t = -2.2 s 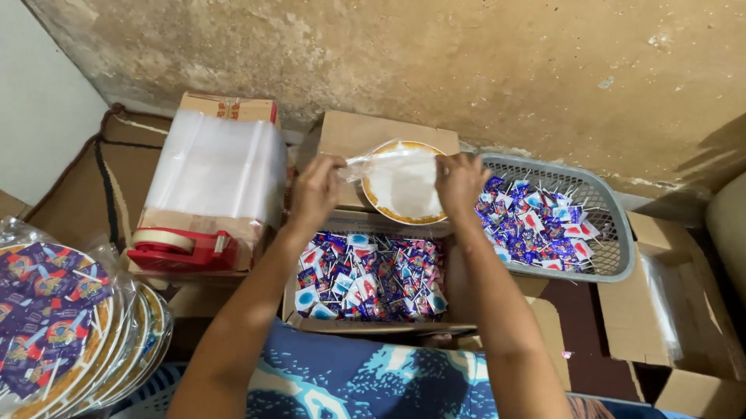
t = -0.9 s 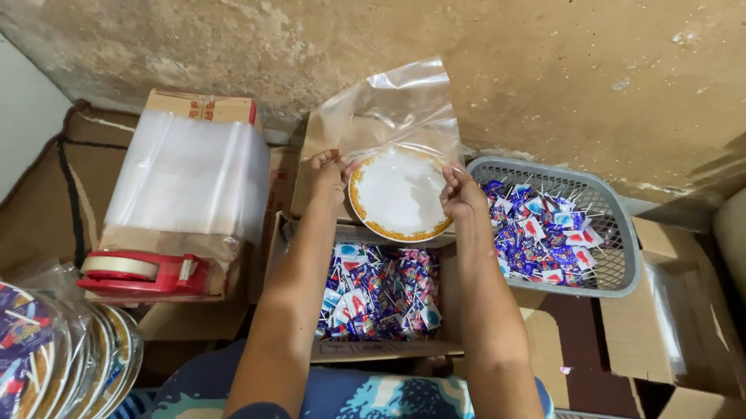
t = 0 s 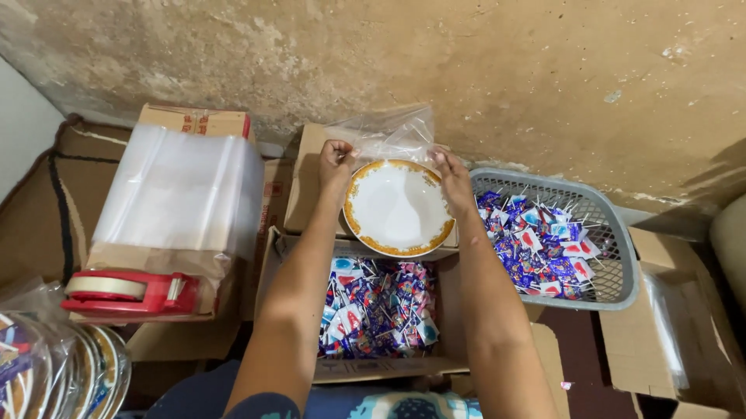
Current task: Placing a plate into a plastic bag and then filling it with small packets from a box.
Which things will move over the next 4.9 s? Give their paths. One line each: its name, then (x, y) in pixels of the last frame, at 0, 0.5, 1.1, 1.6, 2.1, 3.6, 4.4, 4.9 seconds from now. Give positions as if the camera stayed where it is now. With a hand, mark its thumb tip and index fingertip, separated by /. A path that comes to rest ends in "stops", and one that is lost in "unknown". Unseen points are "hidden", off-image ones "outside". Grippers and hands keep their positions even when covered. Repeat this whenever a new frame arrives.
white plate with gold rim: (399, 208) (400, 212) (393, 235) (391, 246) (390, 280) (394, 291) (389, 256) (382, 228)
clear plastic bag: (387, 137) (392, 142) (386, 160) (384, 166) (384, 190) (374, 201) (377, 212) (378, 203)
left hand: (355, 150)/(348, 147) (353, 168)/(346, 166) (345, 186)/(338, 181) (353, 210)/(340, 184) (355, 204)/(346, 194) (338, 239)/(339, 237) (326, 247)/(332, 241) (326, 246)/(323, 234)
right hand: (440, 154)/(432, 148) (449, 166)/(440, 160) (443, 195)/(440, 193) (423, 209)/(421, 203) (426, 239)/(424, 228) (436, 255)/(438, 238) (443, 253)/(454, 244) (426, 247)/(440, 246)

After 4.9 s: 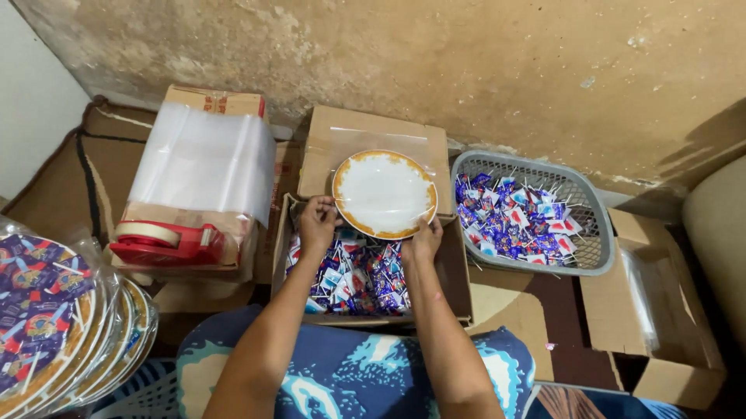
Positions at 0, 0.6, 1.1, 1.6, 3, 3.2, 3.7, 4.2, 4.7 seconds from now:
white plate with gold rim: (385, 194) (385, 189) (373, 172) (381, 181) (377, 178) (381, 179) (381, 173) (380, 178) (377, 184)
clear plastic bag: (380, 175) (381, 175) (371, 166) (381, 172) (378, 167) (381, 168) (382, 160) (382, 166) (379, 170)
left hand: (334, 211)/(332, 201) (334, 208)/(330, 198) (330, 198)/(315, 185) (335, 192)/(323, 178) (346, 135)/(337, 136) (349, 138)/(341, 128) (347, 119)/(338, 110) (349, 141)/(339, 131) (348, 131)/(331, 132)
right hand: (422, 215)/(435, 217) (399, 217)/(404, 220) (411, 214)/(437, 187) (391, 243)/(388, 238) (418, 154)/(420, 155) (426, 150)/(427, 154) (421, 123)/(423, 126) (410, 148)/(419, 153) (425, 141)/(426, 157)

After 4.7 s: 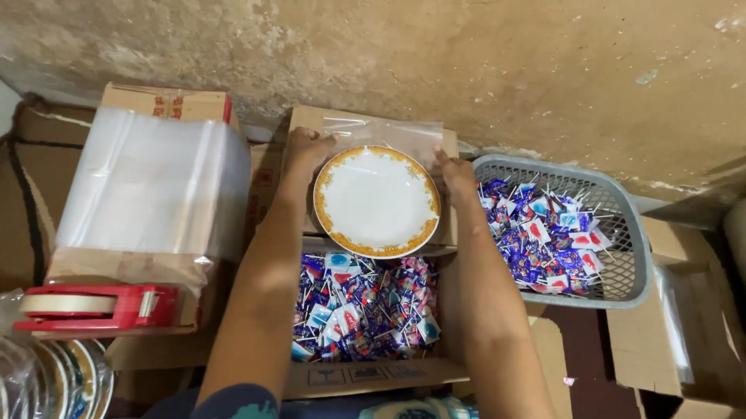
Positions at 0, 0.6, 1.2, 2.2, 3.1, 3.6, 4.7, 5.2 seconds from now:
left hand: (340, 139)/(320, 139) (332, 147)/(312, 140) (337, 155)/(321, 146) (334, 161)/(323, 149) (348, 232)/(356, 185) (344, 185)/(348, 181) (306, 320)/(297, 285) (314, 291)/(324, 266)
right hand: (436, 148)/(436, 165) (432, 173)/(441, 170) (424, 181)/(432, 185) (438, 170)/(450, 167) (423, 231)/(432, 189) (435, 195)/(436, 192) (415, 341)/(413, 323) (407, 305)/(406, 277)

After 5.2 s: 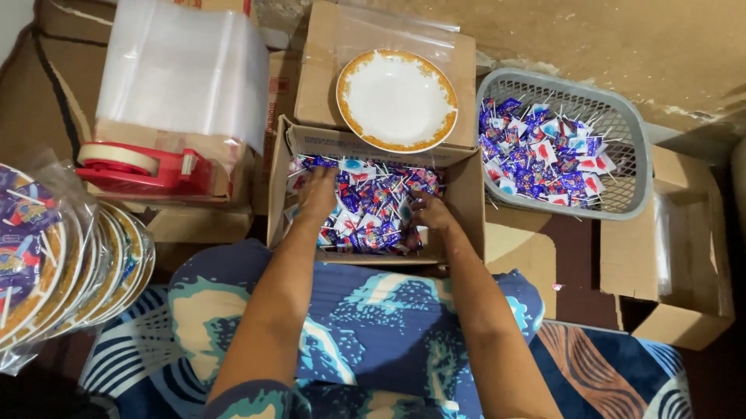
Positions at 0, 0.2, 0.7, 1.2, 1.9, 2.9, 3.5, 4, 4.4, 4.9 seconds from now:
purple lollipop packet: hidden hidden hidden hidden hidden (379, 128) (387, 90) stops
left hand: (328, 193)/(337, 171) (353, 205)/(367, 202) (345, 209)/(350, 209) (315, 185)/(317, 173) (320, 211)/(327, 204) (362, 138)/(365, 129) (362, 103)/(357, 95) (323, 182)/(319, 171) (317, 196)/(317, 188) (313, 190)/(310, 177)
right hand: (413, 214)/(413, 192) (415, 209)/(411, 198) (414, 210)/(412, 205) (330, 226)/(336, 220) (404, 224)/(403, 224) (434, 111)/(434, 114) (431, 111)/(431, 108) (411, 181)/(408, 180) (387, 187)/(379, 170) (403, 192)/(404, 189)

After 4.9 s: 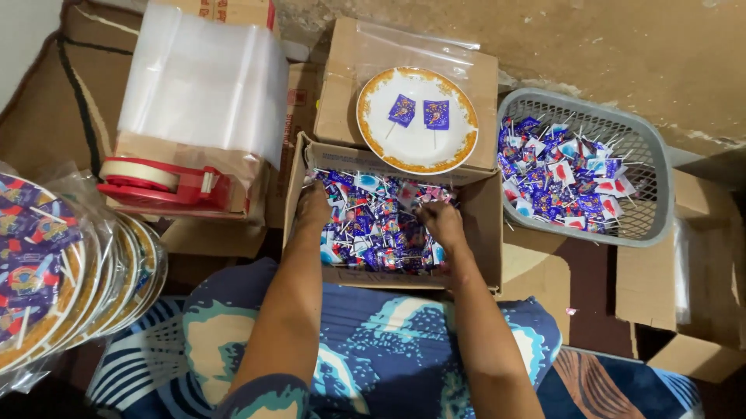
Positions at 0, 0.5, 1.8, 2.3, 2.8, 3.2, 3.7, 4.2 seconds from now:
purple lollipop packet: hidden hidden (352, 200) (372, 197) (417, 144) (419, 121) (430, 129) (417, 116)
purple lollipop packet: hidden (412, 208) (432, 229) (447, 173) (447, 139) (441, 113) stops
left hand: (324, 205)/(322, 191) (328, 215)/(329, 194) (333, 211)/(335, 199) (344, 215)/(345, 202) (405, 149)/(412, 124) (407, 141)/(409, 122) (418, 152)/(420, 136) (405, 135)/(408, 123)
right hand: (415, 211)/(416, 207) (429, 203)/(428, 199) (443, 235)/(441, 228) (460, 196)/(461, 191) (458, 149)/(456, 148) (452, 126)/(452, 129) (450, 121)/(450, 125) (445, 122)/(445, 125)

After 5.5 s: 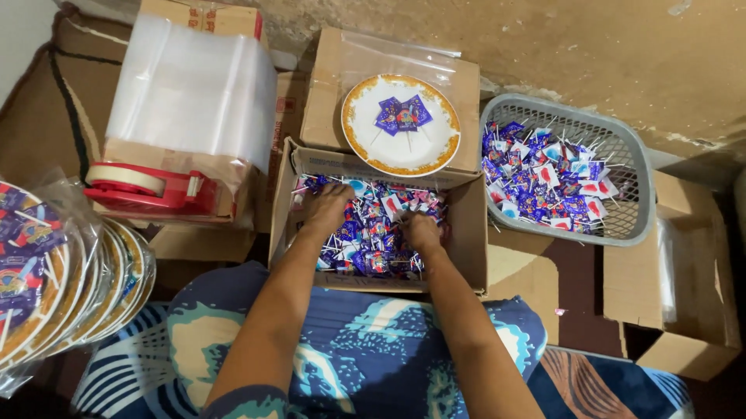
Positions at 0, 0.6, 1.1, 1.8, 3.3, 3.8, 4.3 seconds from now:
purple lollipop packet: hidden hidden (341, 182) (384, 151) (376, 118) stops
purple lollipop packet: hidden hidden (412, 186) (432, 130) (417, 114) stops
left hand: (341, 207)/(353, 201) (315, 209)/(321, 193) (320, 195)/(320, 171) (371, 163)/(374, 148) (330, 209)/(330, 201) (357, 225)/(380, 206) (343, 228)/(350, 216)
right hand: (400, 228)/(401, 221) (404, 224)/(404, 219) (430, 221)/(429, 212) (439, 155)/(439, 153) (419, 220)/(417, 217) (402, 242)/(395, 225) (410, 217)/(412, 211)

